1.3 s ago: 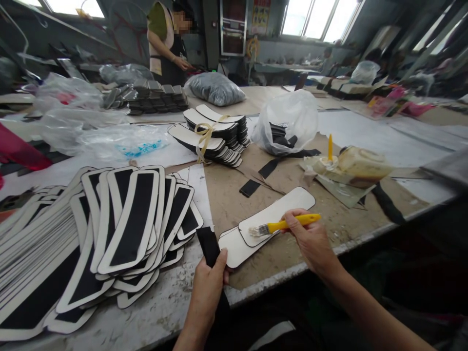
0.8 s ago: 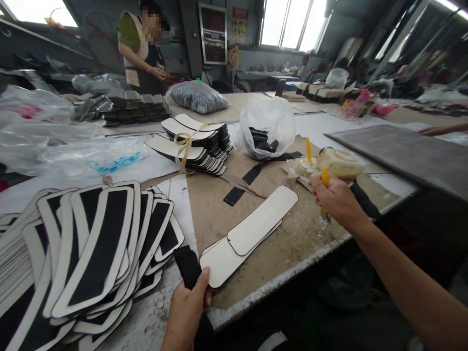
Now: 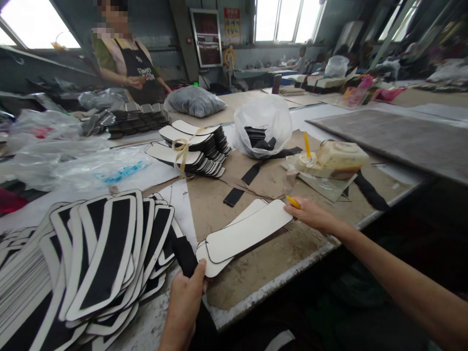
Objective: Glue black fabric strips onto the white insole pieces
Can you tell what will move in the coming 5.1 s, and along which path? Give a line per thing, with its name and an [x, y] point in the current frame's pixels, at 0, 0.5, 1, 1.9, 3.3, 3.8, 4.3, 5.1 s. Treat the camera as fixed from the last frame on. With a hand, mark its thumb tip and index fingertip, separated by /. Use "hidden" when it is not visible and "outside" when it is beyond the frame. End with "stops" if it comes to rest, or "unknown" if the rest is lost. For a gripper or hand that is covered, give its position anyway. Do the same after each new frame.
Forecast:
yellow-handled glue brush: [307, 213] [323, 238] [276, 254] [284, 236] hidden hidden [282, 320] [233, 270]
bunch of black fabric strips: [189, 268] [190, 283] [195, 288] [196, 288] hidden hidden [241, 325] [194, 295]
white insole piece: [249, 231] [257, 254] [247, 268] [245, 267] [250, 262] stops
thin stack of white insole pieces: [231, 234] [227, 211] stops
single black fabric strip: hidden hidden hidden hidden hidden hidden [260, 298] [238, 285]
left hand: [207, 257]/[201, 280] [204, 273]/[206, 302] [211, 289]/[210, 318] [211, 287]/[212, 318] unknown
right hand: [285, 207]/[292, 213] [293, 222]/[302, 228] [283, 227]/[275, 240] [277, 231]/[274, 234] unknown

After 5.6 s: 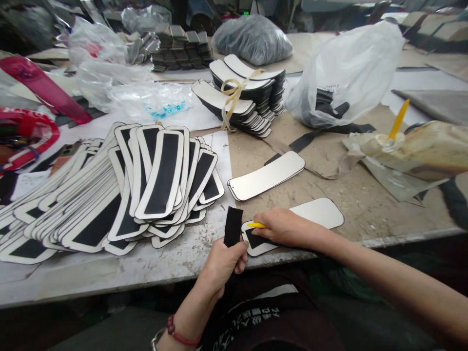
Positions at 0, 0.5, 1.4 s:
yellow-handled glue brush: [263, 226] [262, 223] [342, 212]
single black fabric strip: [276, 236] [278, 235] [288, 228]
right hand: [255, 232]/[259, 232] [254, 230]/[257, 230] [324, 210]/[331, 215]

